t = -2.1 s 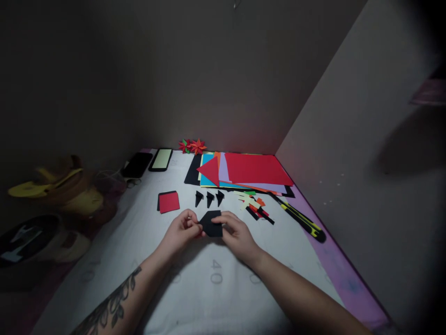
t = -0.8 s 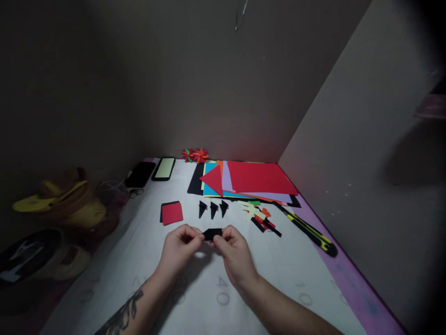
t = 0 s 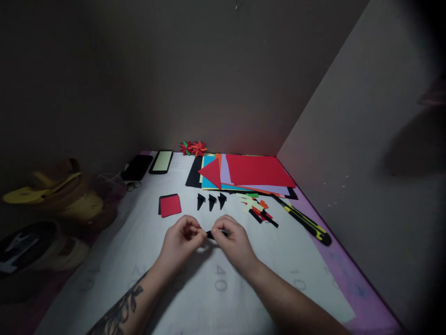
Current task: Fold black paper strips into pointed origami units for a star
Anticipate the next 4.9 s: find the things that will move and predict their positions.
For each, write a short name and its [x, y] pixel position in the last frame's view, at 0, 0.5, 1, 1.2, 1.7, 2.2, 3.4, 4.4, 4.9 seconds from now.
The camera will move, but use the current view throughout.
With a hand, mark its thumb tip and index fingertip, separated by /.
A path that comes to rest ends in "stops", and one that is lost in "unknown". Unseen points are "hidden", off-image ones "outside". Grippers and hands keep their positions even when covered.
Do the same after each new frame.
black origami paper piece: [210, 234] [212, 231] [207, 244] [213, 238] [211, 238] [210, 231] [210, 233] [210, 224] [208, 223]
left hand: [205, 234]/[199, 231] [208, 233]/[205, 228] [206, 236]/[205, 242] [206, 236]/[206, 242] [205, 229]/[204, 229] [207, 232]/[201, 231] [208, 235]/[200, 234] [203, 229]/[200, 229] [197, 236]/[204, 231]
right hand: [215, 229]/[214, 237] [217, 225]/[218, 232] [210, 233]/[212, 237] [216, 225]/[220, 233] [215, 223]/[219, 232] [214, 223]/[212, 230] [213, 229]/[210, 229] [217, 232]/[213, 220] [214, 231]/[208, 236]

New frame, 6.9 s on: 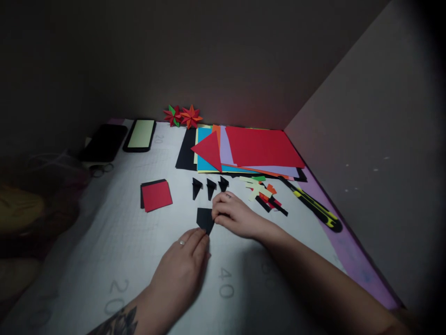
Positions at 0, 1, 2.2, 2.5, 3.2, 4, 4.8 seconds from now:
left hand: [206, 251]/[210, 237] [201, 251]/[210, 238] [209, 250]/[215, 235] [210, 250]/[214, 234] [209, 251]/[213, 235] [203, 256]/[215, 238] [195, 256]/[207, 244]
right hand: [217, 218]/[215, 222] [215, 223]/[214, 226] [213, 217]/[214, 222] [212, 217]/[213, 221] [212, 217]/[212, 221] [224, 235]/[207, 228] [226, 241]/[208, 235]

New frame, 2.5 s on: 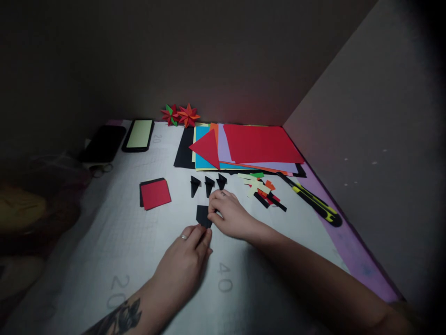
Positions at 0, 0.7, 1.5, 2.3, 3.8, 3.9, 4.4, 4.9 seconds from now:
left hand: [209, 245]/[212, 230] [207, 247]/[211, 231] [202, 251]/[214, 234] [194, 252]/[206, 239] [199, 228]/[197, 232] [199, 230]/[198, 232] [201, 221]/[200, 226] [200, 220]/[200, 224]
right hand: [210, 214]/[212, 218] [210, 214]/[211, 217] [223, 231]/[205, 224] [224, 236]/[207, 232] [216, 238]/[206, 230] [217, 239]/[205, 234] [219, 239]/[208, 240] [224, 238]/[207, 240]

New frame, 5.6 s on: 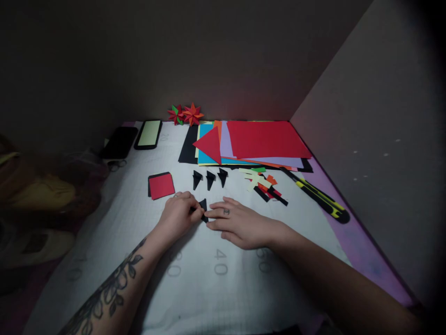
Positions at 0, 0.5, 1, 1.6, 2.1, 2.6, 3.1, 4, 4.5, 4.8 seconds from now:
left hand: [200, 210]/[199, 214] [199, 210]/[199, 215] [200, 210]/[199, 215] [200, 210]/[199, 214] [199, 209]/[199, 214] [199, 209]/[198, 214] [200, 209]/[199, 214] [192, 204]/[189, 203] stops
right hand: [222, 235]/[207, 230] [226, 245]/[209, 234] [223, 241]/[207, 230] [223, 240]/[206, 229] [222, 242]/[206, 230] [220, 243]/[206, 230] [221, 234]/[204, 224] [216, 235]/[206, 231] [214, 239]/[208, 236] [210, 241]/[202, 233]

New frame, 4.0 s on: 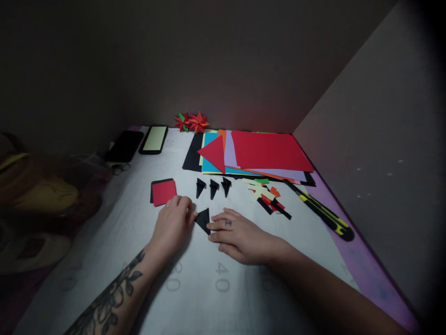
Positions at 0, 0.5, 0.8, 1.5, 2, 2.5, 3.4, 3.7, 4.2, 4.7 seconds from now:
left hand: [195, 213]/[192, 212] [194, 212]/[190, 212] [193, 212]/[191, 210] [186, 211]/[188, 206] [190, 217]/[190, 210] [188, 219]/[193, 212] [199, 234]/[214, 217] [200, 222]/[205, 223] [211, 227]/[209, 234] [205, 227]/[205, 223]
right hand: [219, 247]/[209, 242] [216, 252]/[210, 247] [212, 254]/[204, 245] [197, 250]/[190, 232] [192, 251]/[192, 238] [213, 235]/[219, 246] [222, 221]/[225, 226] [216, 222]/[215, 218] [216, 225]/[216, 217] [217, 220]/[218, 219]

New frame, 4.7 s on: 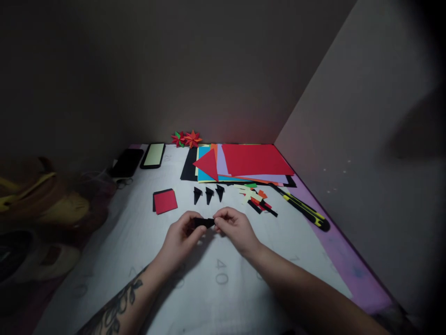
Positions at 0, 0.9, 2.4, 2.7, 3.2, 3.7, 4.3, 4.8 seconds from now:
black origami paper piece: [204, 222] [206, 236] [193, 232] [191, 231] [196, 221] [202, 229] [198, 236] [198, 234]
left hand: [204, 227]/[203, 225] [197, 237]/[209, 238] [205, 230]/[205, 232] [205, 231]/[205, 234] [198, 220]/[191, 207] [204, 233]/[205, 229] stops
right hand: [213, 220]/[215, 220] [212, 227]/[213, 231] [211, 230]/[207, 236] [211, 230]/[210, 238] [214, 228]/[207, 224] [213, 226]/[209, 228] [208, 234]/[209, 233] [210, 233]/[209, 235]

